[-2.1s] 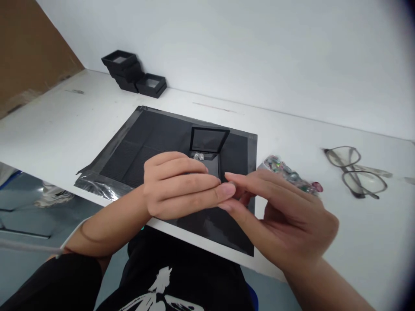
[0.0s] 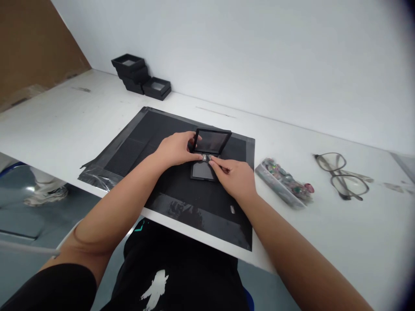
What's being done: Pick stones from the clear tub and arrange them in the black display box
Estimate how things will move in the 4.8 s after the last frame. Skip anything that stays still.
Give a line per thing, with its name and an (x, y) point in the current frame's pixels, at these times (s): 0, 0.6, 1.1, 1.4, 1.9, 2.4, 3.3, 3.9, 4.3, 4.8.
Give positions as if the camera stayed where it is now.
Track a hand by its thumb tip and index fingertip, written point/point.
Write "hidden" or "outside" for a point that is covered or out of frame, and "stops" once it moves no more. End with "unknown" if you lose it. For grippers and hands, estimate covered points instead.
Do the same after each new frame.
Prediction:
right hand: (213, 163)/(210, 158) (206, 171)/(209, 158) (209, 169)/(213, 161) (208, 171)/(211, 161) (210, 170)/(211, 161) (212, 170)/(211, 160) (212, 170)/(211, 160) (208, 170)/(206, 157) stops

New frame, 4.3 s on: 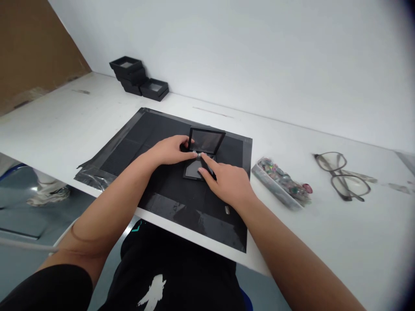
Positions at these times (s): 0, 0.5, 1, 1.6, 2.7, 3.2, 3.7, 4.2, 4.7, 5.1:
left hand: (197, 155)/(193, 143) (198, 152)/(193, 144) (198, 155)/(193, 145) (197, 155)/(193, 145) (195, 157)/(192, 146) (199, 158)/(192, 145) (195, 154)/(192, 141) (196, 151)/(191, 142) (197, 144)/(192, 142) (190, 124)/(186, 115)
right hand: (202, 169)/(202, 154) (202, 168)/(206, 153) (201, 168)/(202, 151) (205, 170)/(205, 154) (202, 171)/(203, 158) (200, 172)/(203, 158) (201, 171)/(204, 156) (202, 171)/(204, 154) (203, 171)/(206, 156) (207, 176)/(209, 158)

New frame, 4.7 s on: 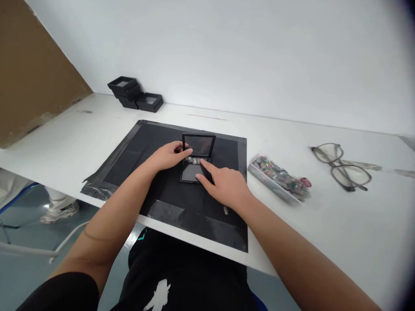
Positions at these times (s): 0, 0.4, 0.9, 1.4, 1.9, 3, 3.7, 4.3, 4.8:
clear plastic tub of stones: (279, 178) (279, 178) (279, 178) (277, 173) (281, 175) (290, 176) stops
left hand: (192, 149)/(188, 147) (182, 132)/(179, 123) (224, 201)/(235, 204) (220, 189)/(228, 188) (211, 175)/(224, 171) (193, 175)/(237, 187) (207, 192)/(237, 198) (224, 210)/(236, 195) (223, 205)/(233, 195)
right hand: (199, 174)/(203, 159) (203, 179)/(204, 162) (319, 160)/(347, 177) (274, 172)/(269, 168) (275, 177)/(279, 180) (293, 167)/(294, 169) (335, 166)/(335, 168) (312, 163)/(313, 161) (273, 175)/(272, 175)

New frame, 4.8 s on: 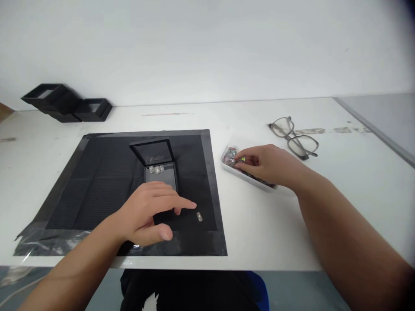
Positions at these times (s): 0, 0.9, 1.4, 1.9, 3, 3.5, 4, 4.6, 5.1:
left hand: (173, 239)/(196, 207) (184, 218)/(194, 207) (187, 217)/(193, 207) (186, 213)/(193, 206) (184, 213)/(191, 206) (186, 210)/(192, 204) (174, 205)/(178, 204) (177, 218)/(180, 209) (178, 216)/(181, 209)

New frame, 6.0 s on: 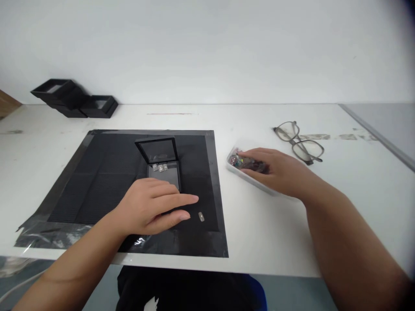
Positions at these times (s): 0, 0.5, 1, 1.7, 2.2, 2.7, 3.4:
clear plastic tub of stones: (254, 168) (248, 190) (253, 200) (251, 197) (249, 194) (249, 195) (244, 192)
left hand: (185, 212)/(195, 199) (188, 206)/(195, 199) (187, 203)/(194, 197) (188, 206)/(195, 200) (190, 208)/(196, 202) stops
right hand: (244, 170)/(238, 157) (242, 200)/(232, 197) (254, 194)/(251, 191) (238, 189)/(229, 183) (235, 188)/(229, 191) (246, 185)/(247, 190) (233, 189)/(226, 193)

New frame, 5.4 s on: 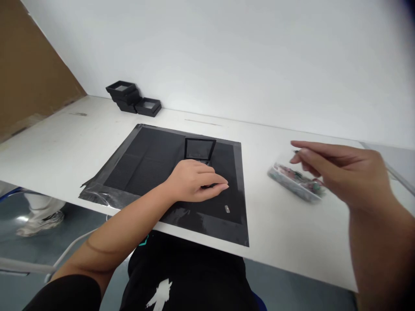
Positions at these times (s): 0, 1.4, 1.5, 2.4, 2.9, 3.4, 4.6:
pale pink nail-shaped stone: hidden (270, 160) (270, 158) (243, 168) (236, 156) (216, 161) (189, 171)
left hand: (227, 186)/(224, 184) (216, 171)/(213, 172) (215, 170)/(213, 171) (212, 172)/(214, 168) (207, 168)/(212, 165) (217, 167)/(208, 162) (193, 167)/(179, 178)
right hand: (299, 151)/(290, 142) (272, 157)/(284, 191) (266, 159)/(280, 190) (236, 176)/(241, 153) (235, 157)/(233, 146) (216, 164)/(214, 154) (213, 168)/(209, 168)

